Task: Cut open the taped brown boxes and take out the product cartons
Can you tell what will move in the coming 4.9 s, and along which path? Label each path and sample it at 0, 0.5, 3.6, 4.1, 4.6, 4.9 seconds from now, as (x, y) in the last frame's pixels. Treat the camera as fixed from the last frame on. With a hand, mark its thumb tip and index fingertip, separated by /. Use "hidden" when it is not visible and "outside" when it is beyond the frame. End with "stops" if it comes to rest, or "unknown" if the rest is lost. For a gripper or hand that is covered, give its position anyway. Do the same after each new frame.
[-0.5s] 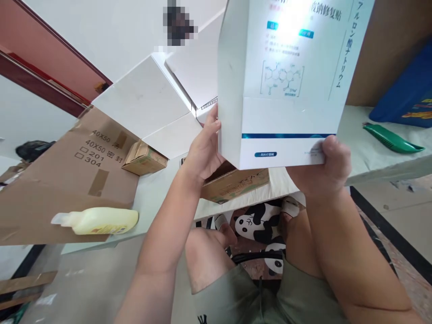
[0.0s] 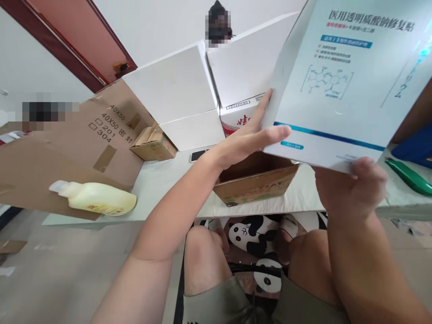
brown cardboard box with green print and black handwriting: (255, 180) (255, 180) hidden (331, 105) (307, 102) (307, 102)
light blue and white face mask carton: (348, 86) (229, 100) hidden hidden hidden hidden
right hand: (346, 147)/(337, 113) (239, 90)/(242, 98) unknown

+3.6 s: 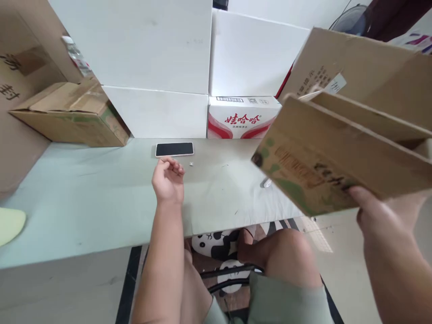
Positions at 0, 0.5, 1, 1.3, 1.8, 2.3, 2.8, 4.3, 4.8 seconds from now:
brown cardboard box with green print and black handwriting: hidden (309, 128) (288, 120) stops
taped brown box with red coconut lettering: (78, 115) (78, 115) (78, 115) (78, 115) (78, 115) (88, 127) (90, 159) (266, 186) (265, 189)
white utility knife: (266, 183) (266, 183) (266, 183) (266, 183) (266, 183) hidden hidden hidden (334, 178)
left hand: (171, 163)/(170, 165) (196, 163)/(192, 163) (190, 162)/(179, 159) (178, 169)/(169, 168) (126, 181)/(117, 185) (116, 183)/(107, 190) (48, 211)/(28, 216) (227, 189)/(225, 174) (227, 186)/(220, 177)

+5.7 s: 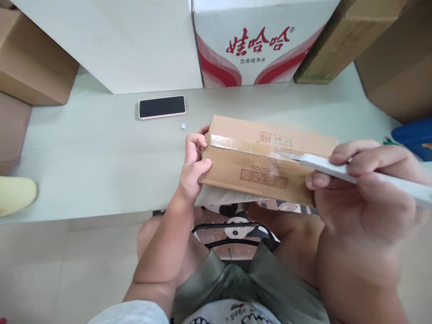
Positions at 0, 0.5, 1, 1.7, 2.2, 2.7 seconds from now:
white utility knife: (358, 175) (390, 180) (387, 175) (384, 175) (421, 194) (411, 196)
right hand: (345, 175)/(349, 180) (378, 156)/(330, 176) (365, 147)/(327, 169) (331, 149)/(310, 173) (358, 159)/(333, 184) (346, 163)/(314, 185)

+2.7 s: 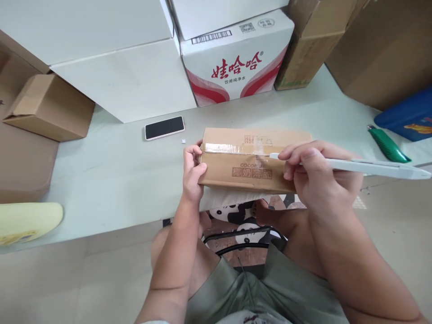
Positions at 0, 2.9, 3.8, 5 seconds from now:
taped brown box with red coconut lettering: (255, 160) (243, 158) (244, 171) (224, 194)
white utility knife: (348, 166) hidden (312, 138) hidden
left hand: (207, 166)/(198, 156) (183, 164)/(192, 166) (190, 183)/(210, 176) (189, 187)/(193, 187)
right hand: (300, 149)/(286, 171) (286, 165)/(288, 127) (281, 167)/(264, 167) unknown

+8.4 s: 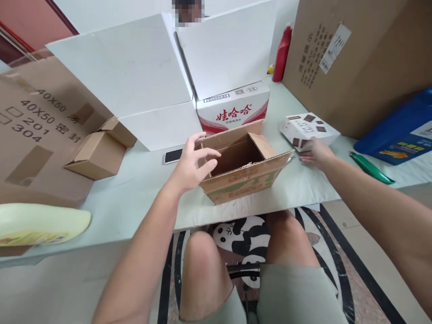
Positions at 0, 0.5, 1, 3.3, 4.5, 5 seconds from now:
taped brown box with red coconut lettering: (242, 164) (240, 166) (251, 167) (271, 99) stops
left hand: (213, 160)/(216, 157) (208, 165)/(213, 173) (204, 166)/(207, 175) (184, 165)/(193, 162) (186, 156)/(192, 158) (185, 158)/(190, 159)

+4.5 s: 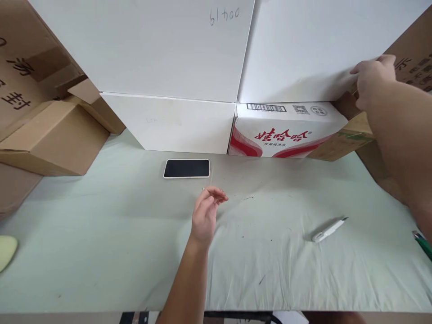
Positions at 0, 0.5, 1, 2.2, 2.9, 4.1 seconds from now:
plain brown box with small tape strip: (54, 138) (54, 138) (54, 138) (73, 146) (211, 235) (259, 222)
left hand: (214, 195)/(220, 196) (211, 199)/(218, 199) (164, 219)/(176, 216) (96, 232)/(94, 244) (157, 215)/(158, 207) (238, 200)/(234, 188)

